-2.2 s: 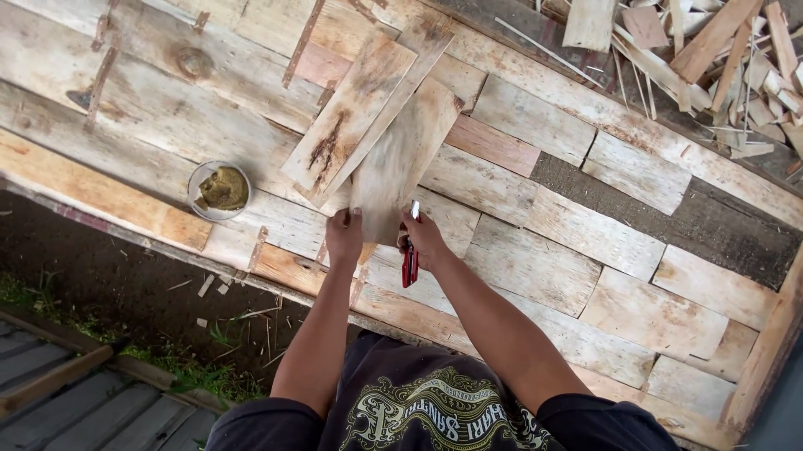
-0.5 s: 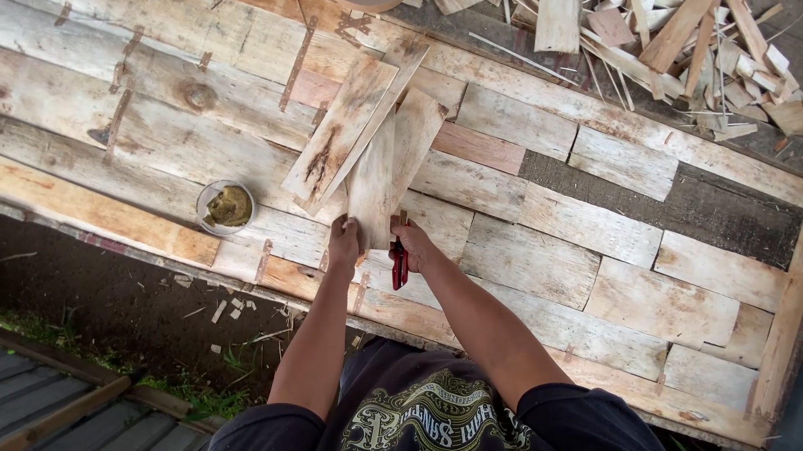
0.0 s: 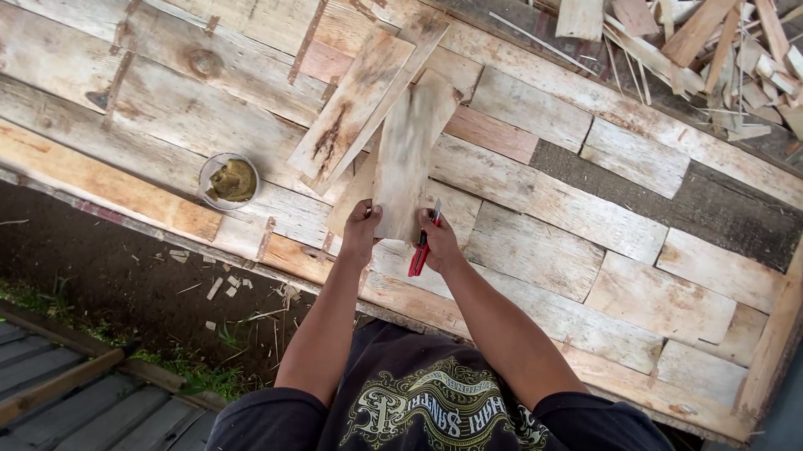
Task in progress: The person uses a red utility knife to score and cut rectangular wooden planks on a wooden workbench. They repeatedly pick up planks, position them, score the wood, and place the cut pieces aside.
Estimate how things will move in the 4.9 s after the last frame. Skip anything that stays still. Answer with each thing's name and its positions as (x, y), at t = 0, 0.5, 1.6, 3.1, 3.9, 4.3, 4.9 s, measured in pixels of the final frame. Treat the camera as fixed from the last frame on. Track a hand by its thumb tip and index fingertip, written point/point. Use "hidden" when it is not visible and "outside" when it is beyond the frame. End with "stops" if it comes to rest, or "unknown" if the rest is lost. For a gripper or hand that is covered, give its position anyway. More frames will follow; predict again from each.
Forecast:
red utility knife: (423, 244) (431, 256) (423, 259) (383, 158) (541, 269) (588, 315) (605, 317)
curled grayish wood plank: (403, 165) (423, 167) (263, 110) stops
pale wood plank with brown corner: (433, 113) (433, 113) (441, 165) (433, 185) stops
wood plank with dark knot: (351, 106) (351, 106) (351, 106) (389, 81) (601, 192) (613, 268) (598, 264)
left hand: (375, 207)/(377, 205) (384, 209)/(388, 204) (372, 221)/(373, 215) (326, 147)/(314, 157) (495, 221)/(496, 209) (534, 278)/(541, 264) (515, 268)/(510, 248)
right hand: (421, 208)/(420, 214) (424, 221)/(427, 224) (412, 227)/(416, 228) (375, 129)/(380, 135) (555, 239)/(554, 233) (635, 295)/(610, 286) (621, 291)/(624, 295)

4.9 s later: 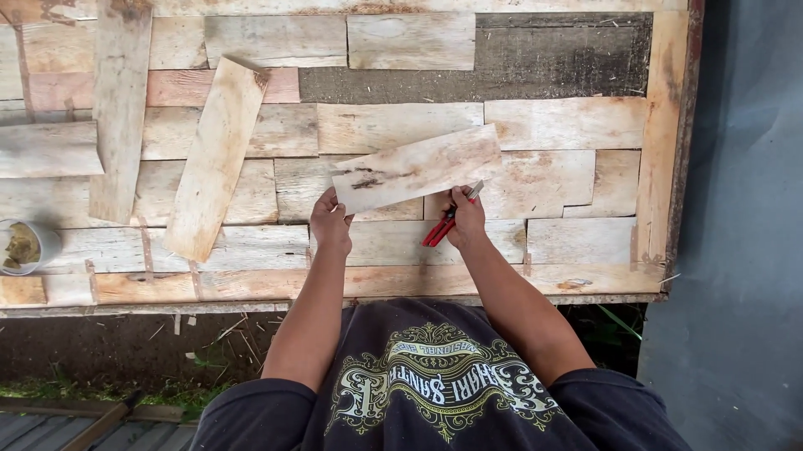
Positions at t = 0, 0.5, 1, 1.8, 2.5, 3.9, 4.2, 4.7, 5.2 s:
red utility knife: (448, 219) (442, 223) (403, 233) (335, 216) (462, 171) (585, 97) (650, 65) (658, 68) (662, 68)
pale wood plank with brown corner: (216, 159) (216, 159) (216, 159) (210, 157) (443, 117) (543, 49) stops
wood plank with dark knot: (417, 169) (437, 165) (388, 177) (375, 176) stops
left hand: (342, 206)/(331, 189) (357, 194)/(349, 171) (304, 206)/(297, 187) (227, 191)/(176, 156) (399, 148)/(373, 98) (440, 69)/(434, 48) (449, 64)/(442, 44) stops
right hand: (455, 186)/(459, 189) (451, 190)/(456, 193) (401, 200)/(403, 205) (313, 184)/(316, 188) (475, 134)/(478, 142) (576, 55)/(566, 76) (624, 76)/(656, 59) (638, 70)/(659, 53) (643, 65)/(657, 54)

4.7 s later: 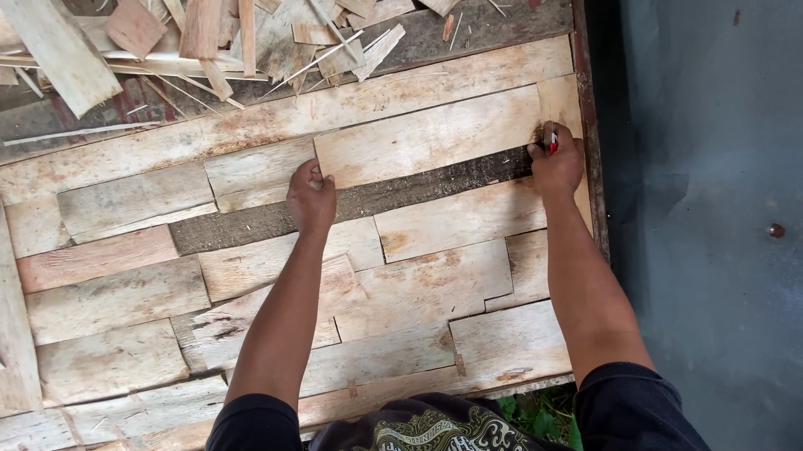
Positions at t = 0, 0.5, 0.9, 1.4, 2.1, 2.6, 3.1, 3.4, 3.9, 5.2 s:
red utility knife: (552, 142) (556, 142) (553, 141) (556, 139) (557, 141) (374, 181) (365, 180) (365, 181) (361, 218) (358, 171)
left hand: (329, 180)/(318, 162) (332, 179)/(318, 164) (339, 164)/(325, 133) (343, 163)/(325, 131) (340, 160)/(327, 130) (334, 159)/(326, 128) stops
right hand: (531, 145)/(549, 125) (535, 140)/(547, 127) (535, 139)/(549, 127) (535, 135)/(551, 129) (540, 141)/(553, 131) (362, 168)/(365, 165) (354, 159)/(365, 163) (353, 159)/(363, 162) (351, 200)/(356, 206) (351, 162)/(360, 164)

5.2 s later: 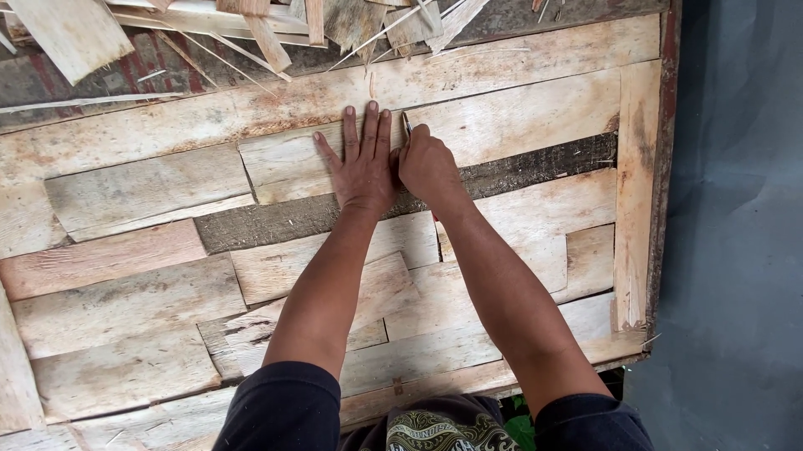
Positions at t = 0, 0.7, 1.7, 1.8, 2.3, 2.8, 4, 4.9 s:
red utility knife: (414, 157) (419, 178) (431, 210) (426, 189) (420, 167) (424, 186) (419, 171) (422, 178)
left hand: (394, 151)/(384, 111) (394, 150)/(383, 109) (394, 149)/(383, 111) (396, 150)/(385, 113) (389, 163)/(384, 112) (396, 152)/(385, 111) (389, 168)/(385, 113) (393, 165)/(385, 113)
right hand: (408, 146)/(415, 148) (403, 155)/(415, 162) (419, 191)/(428, 195) (414, 167)/(424, 172) (411, 140)/(418, 148) (405, 161)/(418, 164) (411, 142)/(417, 150) (409, 141)/(415, 149)

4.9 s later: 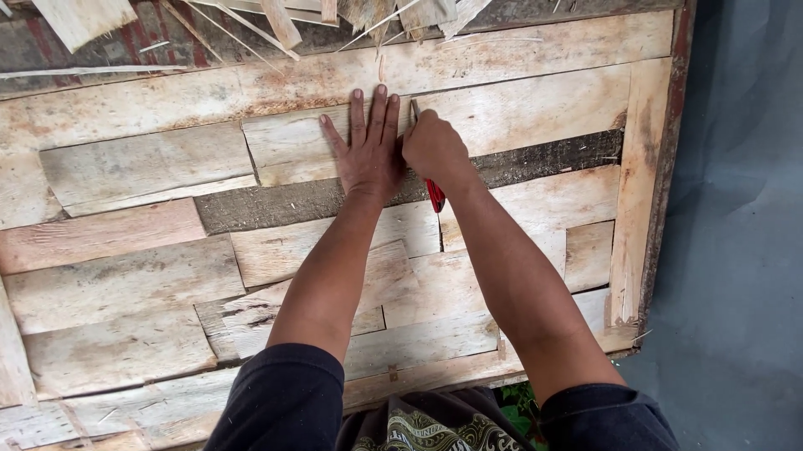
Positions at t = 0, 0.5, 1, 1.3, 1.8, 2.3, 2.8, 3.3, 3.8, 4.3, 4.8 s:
red utility knife: (427, 163) (430, 188) (431, 206) (432, 218) (429, 166) (428, 157) (429, 170) (434, 229) (429, 155) (430, 156) (431, 194)
left hand: (398, 148)/(393, 94) (401, 134)/(392, 93) (403, 133)/(391, 92) (403, 132)/(392, 94) (401, 137)/(392, 95) (389, 156)/(395, 94) (403, 138)/(394, 93) (403, 135)/(393, 96) (401, 142)/(394, 97) (400, 150)/(393, 95) (403, 136)/(392, 96)
right hand: (415, 124)/(421, 133) (418, 159)/(425, 165) (418, 181)/(424, 185) (420, 197)/(428, 201) (421, 136)/(426, 144) (417, 124)/(426, 133) (414, 139)/(423, 148) (421, 207)/(430, 211) (420, 128)/(427, 136) (413, 127)/(424, 133) (415, 166)/(426, 170)

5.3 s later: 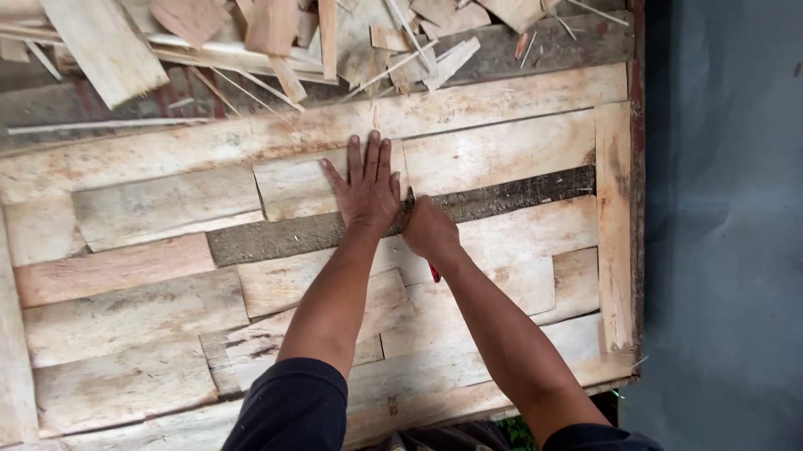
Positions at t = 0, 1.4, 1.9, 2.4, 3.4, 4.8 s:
red utility knife: (423, 236) (486, 205) (488, 204) (439, 164) (499, 209) (483, 176)
small wood offcut: hidden (391, 167) (379, 159) (387, 148) hidden hidden
left hand: (394, 172)/(385, 139) (392, 171)/(385, 144) (392, 157)/(378, 153) (404, 149)/(391, 143) (419, 206)/(411, 151) (413, 195)/(404, 145)
right hand: (409, 214)/(418, 217) (493, 176)/(501, 188) (484, 175)/(495, 183) (427, 169)/(439, 145) (505, 183)/(505, 185) (460, 181)/(483, 154)

